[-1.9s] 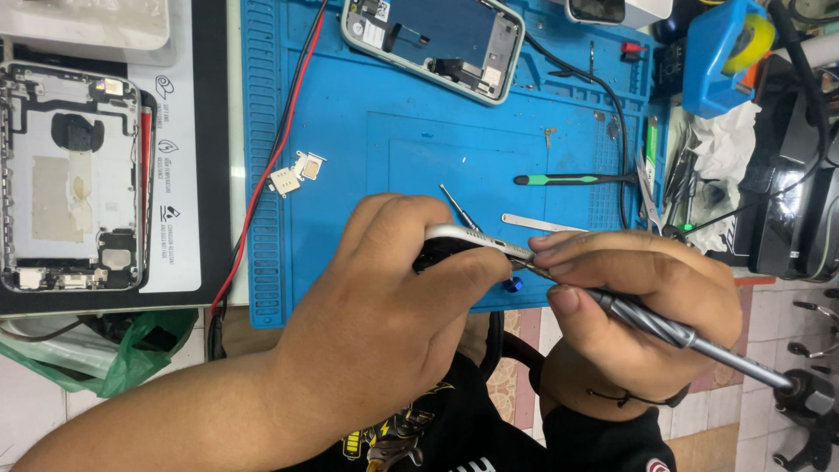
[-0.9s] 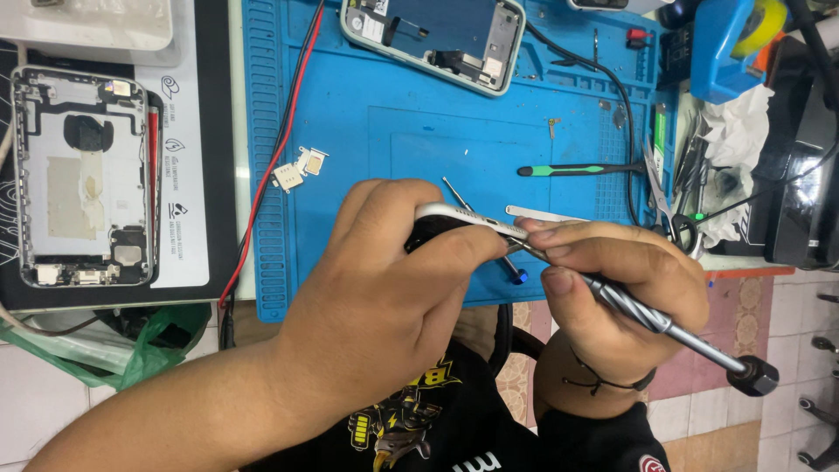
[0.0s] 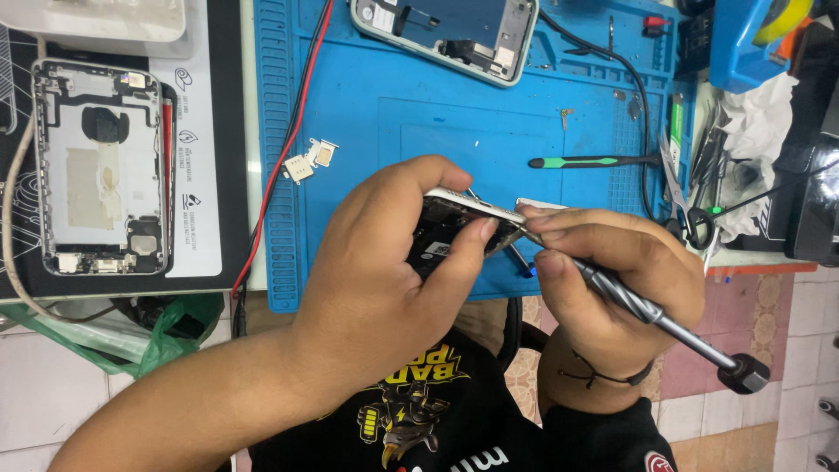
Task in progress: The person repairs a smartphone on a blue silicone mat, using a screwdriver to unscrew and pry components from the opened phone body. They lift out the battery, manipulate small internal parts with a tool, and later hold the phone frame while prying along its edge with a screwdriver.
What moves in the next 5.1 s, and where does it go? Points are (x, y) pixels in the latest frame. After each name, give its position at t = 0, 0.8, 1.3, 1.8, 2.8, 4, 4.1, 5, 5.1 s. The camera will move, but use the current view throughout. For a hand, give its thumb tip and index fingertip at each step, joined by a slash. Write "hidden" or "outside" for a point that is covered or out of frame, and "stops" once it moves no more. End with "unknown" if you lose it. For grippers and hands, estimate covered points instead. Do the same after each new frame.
opened white smartphone with black battery: (448, 239) (429, 250) (373, 259) (371, 230) (369, 227) (384, 247) stops
gray screwdriver with black end cap: (638, 307) (634, 296) (675, 339) (657, 329) (634, 306) (504, 167) (505, 167) (549, 245) (549, 247)
left hand: (486, 233)/(454, 184) (480, 207)/(452, 158) (434, 229)/(432, 192) (430, 244)/(441, 209) (419, 288)/(431, 247) (459, 375)/(442, 348) (440, 350)/(418, 321) (434, 283)/(355, 171) (436, 284)/(355, 172)
right hand: (544, 246)/(571, 239) (602, 260)/(573, 245) (638, 298)/(614, 293) (621, 289)/(603, 290) (607, 283)/(589, 285) (488, 169)/(491, 163) (494, 170)/(494, 163) (568, 253)/(578, 237) (566, 253)/(578, 239)

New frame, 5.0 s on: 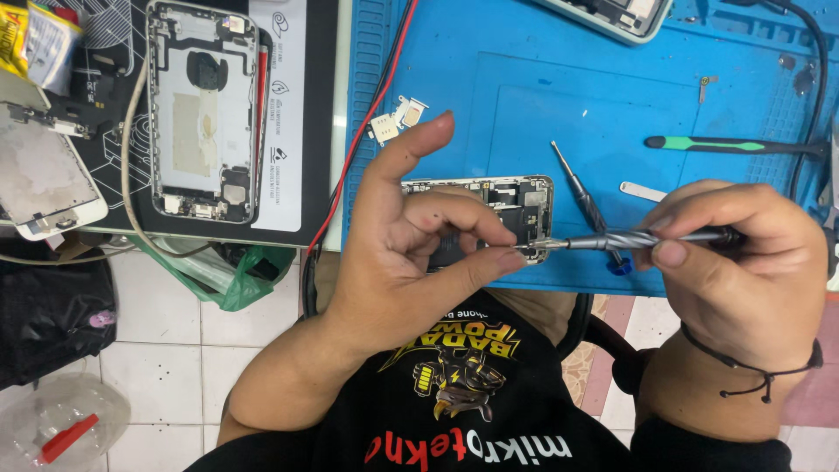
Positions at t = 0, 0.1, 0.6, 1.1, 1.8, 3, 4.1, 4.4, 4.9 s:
gray screwdriver with black end cap: (642, 240) (642, 243) (642, 252) (695, 267) (637, 238) (631, 239) (631, 237) (687, 233) (680, 260)
left hand: (505, 265)/(437, 136) (507, 266)/(437, 137) (508, 264)/(461, 159) (516, 293)/(505, 215) (489, 322)/(529, 237) (491, 280)/(529, 234) (487, 279)/(533, 230) (511, 340)/(532, 249) (519, 291)/(523, 233)
right hand: (665, 252)/(682, 236) (662, 252)/(682, 238) (655, 253)/(668, 237) (718, 277)/(730, 257) (642, 253)/(649, 235) (634, 256)/(640, 233) (631, 254)/(643, 238) (689, 252)/(698, 216) (696, 276)/(707, 249)

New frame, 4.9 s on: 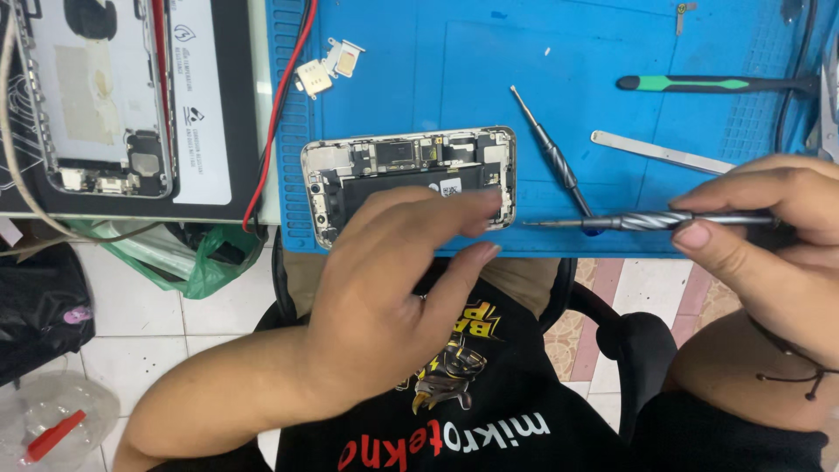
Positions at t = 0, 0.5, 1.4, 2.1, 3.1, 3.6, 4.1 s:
gray screwdriver with black end cap: (662, 220) (642, 246) (627, 264) (677, 206) (692, 218) (715, 233) (689, 228)
left hand: (488, 261)/(485, 197) (516, 276)/(488, 139) (516, 293)/(506, 181) (490, 133)/(511, 67) (497, 160)/(507, 98) (490, 161)/(492, 132) (494, 164)/(501, 148)
right hand: (678, 235)/(690, 206) (664, 249)/(674, 223) (655, 272)/(662, 245) (683, 247)/(704, 198) (676, 260)/(704, 205) (713, 279)/(746, 234) (681, 294)/(704, 223)

